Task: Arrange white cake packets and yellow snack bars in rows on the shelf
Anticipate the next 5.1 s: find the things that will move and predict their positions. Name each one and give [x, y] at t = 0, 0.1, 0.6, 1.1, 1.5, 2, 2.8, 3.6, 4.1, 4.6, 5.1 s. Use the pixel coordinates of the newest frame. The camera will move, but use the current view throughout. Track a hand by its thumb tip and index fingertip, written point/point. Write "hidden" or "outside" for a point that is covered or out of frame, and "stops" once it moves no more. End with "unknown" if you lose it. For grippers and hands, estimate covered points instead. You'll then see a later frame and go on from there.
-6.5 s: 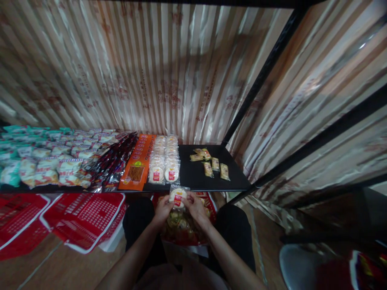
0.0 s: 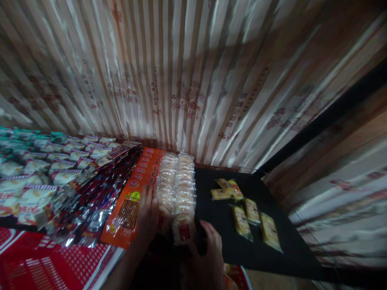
white cake packet with red label: [184, 230] [183, 230] [182, 228] [184, 232] [183, 232] [176, 225] [178, 226] [179, 228] [179, 229] [178, 226] [180, 223]
left hand: [155, 204]/[153, 187] [158, 207]/[155, 190] [155, 183]/[155, 174] [158, 168]/[162, 168] [172, 229]/[161, 208] [173, 231]/[165, 208] [178, 229]/[172, 204] [179, 230]/[174, 205] [179, 232]/[174, 207] [174, 232]/[170, 214] [176, 236]/[174, 216]
right hand: [191, 236]/[201, 221] [187, 238]/[196, 225] [197, 211]/[204, 199] [197, 185]/[197, 178] [211, 212]/[212, 203] [208, 211]/[206, 201] [196, 179]/[194, 171] unknown

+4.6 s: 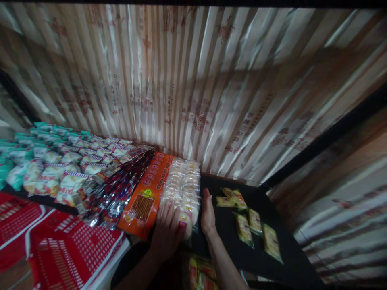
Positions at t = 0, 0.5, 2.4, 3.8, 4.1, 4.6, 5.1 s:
left hand: [181, 228]/[179, 211] [183, 232]/[182, 214] [185, 223]/[186, 207] [187, 225]/[183, 203] [188, 227]/[184, 204] [187, 226]/[185, 206] [186, 224]/[187, 205]
right hand: [211, 197]/[208, 189] [203, 212]/[203, 203] [205, 177]/[200, 171] [203, 202]/[199, 193] [211, 194]/[205, 186] [207, 178]/[199, 172] unknown

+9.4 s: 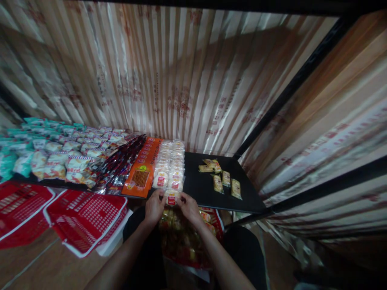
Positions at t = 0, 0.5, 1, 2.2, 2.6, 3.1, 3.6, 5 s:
white cake packet with red label: [172, 197] [175, 189] [174, 188] [176, 187] stops
left hand: [164, 197]/[164, 194] [169, 187]/[168, 186] [168, 190]/[166, 183] [170, 190]/[167, 183] [168, 186]/[161, 176] [168, 187]/[162, 177] [170, 208]/[171, 199] [182, 235]/[183, 228]
right hand: [176, 198]/[176, 199] [180, 189]/[179, 192] [179, 190]/[180, 185] [180, 188]/[187, 179] [176, 185]/[184, 175] [176, 185]/[183, 175] [187, 195]/[189, 186] [193, 232]/[191, 227]

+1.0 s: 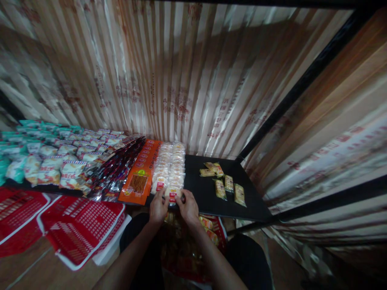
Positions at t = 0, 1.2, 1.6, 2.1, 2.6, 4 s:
left hand: [167, 196]/[165, 189] [169, 196]/[166, 189] [167, 192]/[159, 181] [167, 193]/[161, 182] [169, 217]/[170, 206] [182, 245]/[183, 237]
right hand: [179, 196]/[179, 191] [180, 194]/[187, 184] [175, 191]/[184, 179] [176, 191]/[183, 180] [187, 202]/[189, 192] [193, 242]/[192, 237]

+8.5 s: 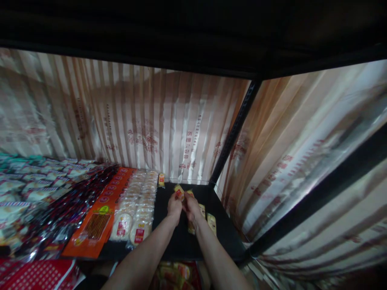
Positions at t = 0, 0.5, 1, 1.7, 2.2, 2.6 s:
yellow snack bar: hidden [175, 191] [172, 185] [170, 178] stops

